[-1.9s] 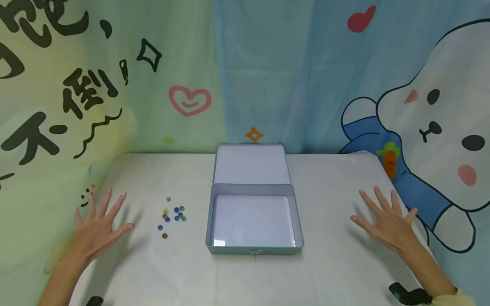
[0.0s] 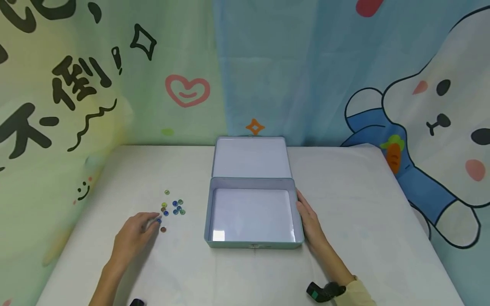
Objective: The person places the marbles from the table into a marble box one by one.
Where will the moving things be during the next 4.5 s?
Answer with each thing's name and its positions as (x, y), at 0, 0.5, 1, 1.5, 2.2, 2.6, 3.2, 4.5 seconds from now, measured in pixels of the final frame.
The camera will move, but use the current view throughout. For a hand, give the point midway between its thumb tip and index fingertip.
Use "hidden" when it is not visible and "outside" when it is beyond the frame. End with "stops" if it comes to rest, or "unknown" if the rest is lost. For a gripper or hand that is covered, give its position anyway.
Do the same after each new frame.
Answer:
blue glass marble: (158, 219) (159, 219) (160, 219) (160, 214) (184, 203) (209, 200) (260, 191) hidden
left hand: (167, 218) (169, 219) (169, 219) (169, 215) (192, 206) (217, 202) (266, 193) (285, 208)

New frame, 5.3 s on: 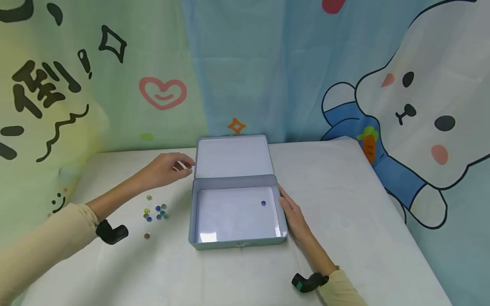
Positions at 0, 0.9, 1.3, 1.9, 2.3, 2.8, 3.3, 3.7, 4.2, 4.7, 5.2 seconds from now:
amber glass marble: (147, 235) (147, 235) (148, 236) (148, 236) (151, 235) (157, 226) (173, 214) (190, 205) (223, 195) (252, 194) (254, 201)
left hand: (200, 169) (153, 227) (159, 235) (159, 235) (161, 235) (166, 227) (182, 216) (198, 208) (230, 198) (257, 194) (259, 201)

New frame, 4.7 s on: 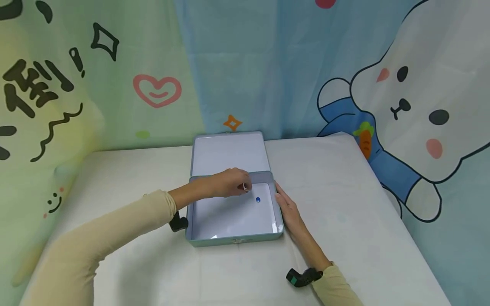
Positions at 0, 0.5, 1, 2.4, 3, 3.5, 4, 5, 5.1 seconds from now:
amber glass marble: (248, 190) (251, 197) (251, 197) (256, 205) stops
blue glass marble: (146, 217) (146, 217) (146, 217) (146, 217) (146, 217) (146, 217) (149, 217) (153, 204) (157, 200)
left hand: (254, 191) (255, 197) (256, 197) (166, 170) (146, 209) (154, 217) (158, 219) (162, 207) (166, 203)

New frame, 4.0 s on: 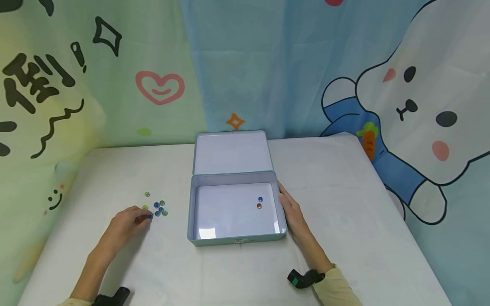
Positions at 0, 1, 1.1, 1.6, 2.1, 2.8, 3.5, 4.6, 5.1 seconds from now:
blue glass marble: (150, 216) (155, 203) (159, 199) (210, 184) (250, 190) (252, 197) (254, 206) stops
left hand: (159, 217) (164, 205) (168, 202) (216, 188) (255, 192) (256, 197) (247, 177) (141, 204) (153, 211)

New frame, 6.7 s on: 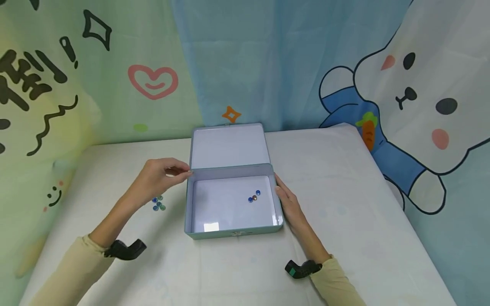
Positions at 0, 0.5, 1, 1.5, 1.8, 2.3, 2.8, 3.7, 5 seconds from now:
olive brown glass marble: (190, 172) (247, 178) (254, 186) stops
left hand: (198, 175) (252, 181) (260, 188) (258, 190) (258, 180) (216, 155) (165, 170) (161, 196) (163, 197)

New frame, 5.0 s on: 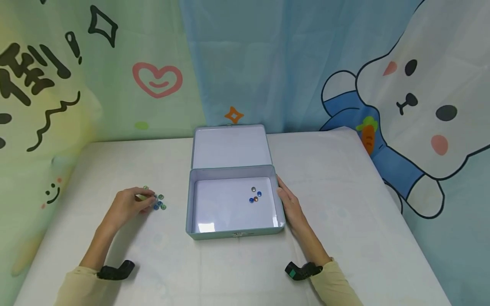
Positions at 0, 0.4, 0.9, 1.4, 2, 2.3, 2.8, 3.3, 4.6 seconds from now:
blue glass marble: (155, 198) (154, 191) (177, 180) (219, 175) (245, 183) (250, 191) stops
left hand: (163, 197) (162, 191) (184, 180) (224, 176) (251, 184) (255, 191) (254, 194) (251, 182) (146, 196)

